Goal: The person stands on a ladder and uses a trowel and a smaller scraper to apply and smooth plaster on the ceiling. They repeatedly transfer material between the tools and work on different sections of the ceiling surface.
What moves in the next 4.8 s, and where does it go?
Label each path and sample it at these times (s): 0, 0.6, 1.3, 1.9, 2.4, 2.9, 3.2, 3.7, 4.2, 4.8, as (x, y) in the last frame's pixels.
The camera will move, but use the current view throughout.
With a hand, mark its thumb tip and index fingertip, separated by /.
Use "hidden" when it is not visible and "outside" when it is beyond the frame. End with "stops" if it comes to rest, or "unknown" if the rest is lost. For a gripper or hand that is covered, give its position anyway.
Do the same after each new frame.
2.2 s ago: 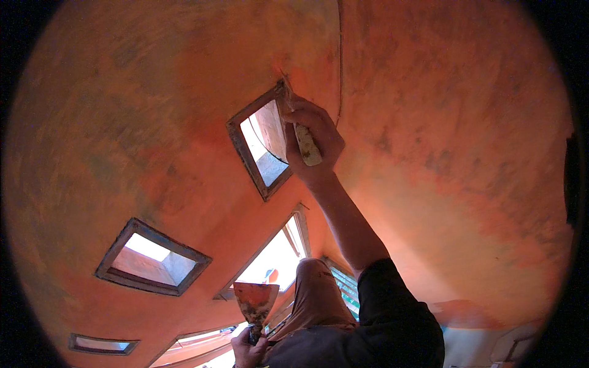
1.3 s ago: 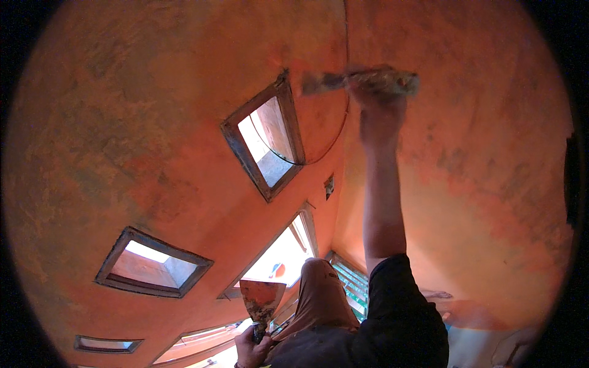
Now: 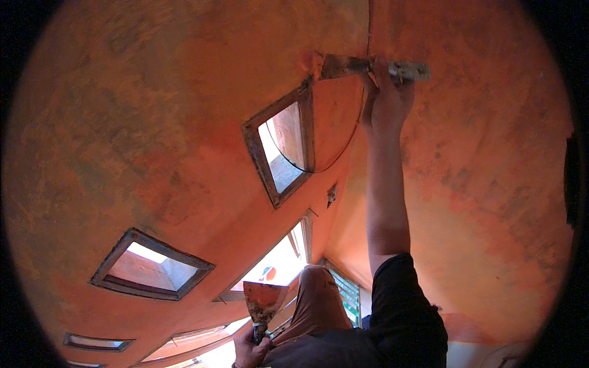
wide plaster trowel with dark handle: (262, 311) (264, 309) (260, 311) (258, 309) (257, 309) (258, 310) (258, 309) (260, 297) (263, 311) (254, 332)
narrow scraper with pale wooden handle: (371, 67) (364, 30) (315, 33) (322, 32) (334, 25) (359, 26) (355, 32) (361, 123) (291, 243) (254, 272)
left hand: (265, 331)/(262, 327) (266, 331)/(261, 329) (264, 332)/(261, 329) (263, 331)/(259, 325) (262, 331)/(257, 329) (263, 329)/(260, 326) (264, 327)/(262, 324) (264, 324)/(263, 322) (266, 343)/(263, 336) (260, 364)/(260, 357)
right hand: (379, 62)/(394, 56) outside/(384, 6) outside outside outside outside outside/(368, 15) (391, 96)/(370, 94) (281, 216)/(287, 219) (239, 249)/(242, 247)

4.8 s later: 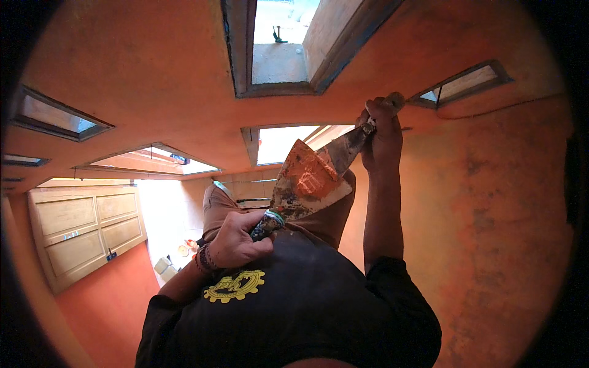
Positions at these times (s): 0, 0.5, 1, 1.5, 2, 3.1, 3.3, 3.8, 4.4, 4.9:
wide plaster trowel with dark handle: (294, 195) (285, 188) (304, 196) (303, 206) (290, 175) (299, 186) (300, 187) (297, 177) (302, 170) (313, 153)
narrow scraper with pale wooden handle: (360, 135) (381, 134) (367, 167) (375, 172) (403, 160) (379, 160) (383, 155) (384, 167) (349, 170) (349, 152)
left hand: (272, 239)/(275, 229) (263, 235)/(267, 230) (279, 248)/(282, 244) (278, 256)/(279, 251) (282, 221)/(281, 215) (288, 231)/(284, 215) (282, 232)/(279, 217) (284, 223)/(283, 211) (295, 212)/(286, 202) (299, 199)/(293, 185)
right hand: (373, 104)/(372, 105) (403, 130)/(396, 125) (394, 172)/(389, 170) (387, 169)/(394, 175) (424, 175)/(422, 173) (405, 159)/(405, 155) (410, 150)/(412, 140) (406, 165)/(407, 160) (373, 178)/(369, 177) (359, 162)/(349, 166)

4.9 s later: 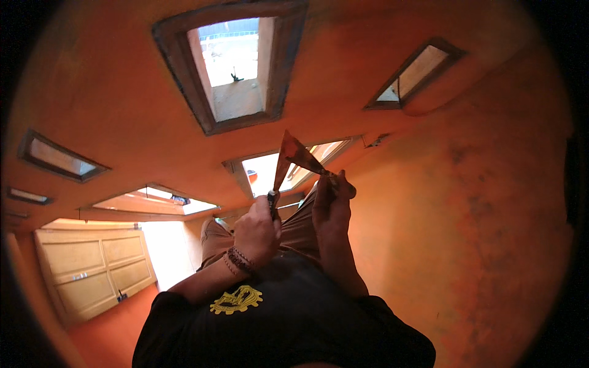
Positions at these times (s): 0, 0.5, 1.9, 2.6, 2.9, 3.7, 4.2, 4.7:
wide plaster trowel with dark handle: (281, 175) (290, 191) (277, 192) (274, 194) (272, 194) (268, 195) (263, 195) (261, 195)
narrow scraper with pale wooden handle: (319, 168) (399, 154) (481, 45) (490, 49) (511, 86) (497, 69) (498, 82) (506, 78)
left hand: (275, 218)/(267, 206) (283, 225)/(277, 216) (269, 224)/(266, 218) (268, 226)/(265, 219) (267, 224)/(263, 218) (261, 224)/(259, 220) (257, 223)/(254, 218) (255, 224)/(251, 222)
right hand: (329, 175)/(323, 182) (420, 165)/(417, 165) (500, 25)/(500, 29) (513, 40)/(514, 49) (522, 83)/(521, 86) (501, 59)/(502, 63) (508, 75)/(505, 79) (519, 73)/(518, 78)

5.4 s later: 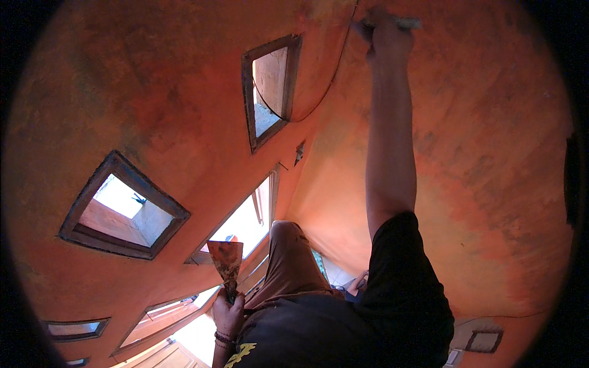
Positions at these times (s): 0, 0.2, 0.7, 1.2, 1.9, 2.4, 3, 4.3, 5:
narrow scraper with pale wooden handle: (370, 24) (351, 27) (320, 10) (324, 4) (332, 13) (347, 16) (352, 13) (348, 12) (361, 11)
right hand: (369, 9)/(371, 15) (352, 11)/(354, 16) outside outside outside outside/(355, 1) outside outside/(360, 2) outside

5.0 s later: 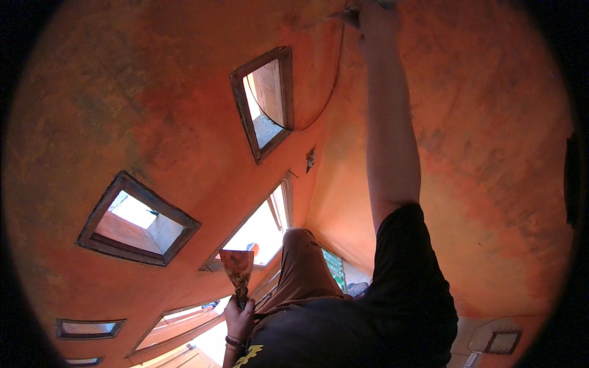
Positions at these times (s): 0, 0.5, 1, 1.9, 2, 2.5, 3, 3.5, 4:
wide plaster trowel with dark handle: (239, 277) (250, 255) (247, 265) (251, 266) (250, 267) (252, 266) (252, 266) (248, 266) (249, 245)
narrow scraper with pale wooden handle: (348, 12) (354, 106) (306, 229) (322, 75) (318, 69) (316, 74) (305, 75) (290, 84) (299, 181)
left hand: (250, 301)/(246, 300) (259, 286)/(255, 281) (253, 290)/(253, 289) (257, 289)/(252, 289) (256, 292)/(250, 292) (258, 290)/(252, 287) (258, 290)/(252, 289) (254, 288)/(248, 288) (252, 273)/(242, 274)
right hand: outside (388, 105)/(381, 104) (328, 208)/(319, 217) (329, 95)/(331, 80) (323, 87)/(324, 72) (321, 92)/(323, 78) (310, 95)/(311, 81) (286, 102)/(295, 89) (306, 188)/(295, 181)

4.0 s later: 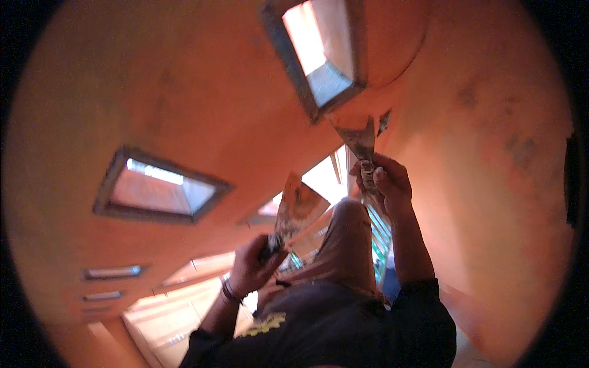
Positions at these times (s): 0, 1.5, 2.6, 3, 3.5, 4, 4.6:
wide plaster trowel with dark handle: (290, 219) (256, 266) (246, 264) (241, 256) stops
narrow scraper with pale wooden handle: (365, 161) (355, 196) (301, 264) (315, 253) (309, 251) (292, 256) (279, 250)
left hand: (285, 252)/(273, 249) (246, 296)/(240, 285) (239, 287)/(230, 278) (241, 285)/(235, 276) (246, 290)/(239, 278) stops
right hand: (371, 174)/(360, 160) (366, 202)/(364, 190) (311, 273)/(306, 261) (330, 266)/(322, 253) (320, 263)/(317, 252) (303, 265)/(297, 251) (294, 265)/(286, 251)

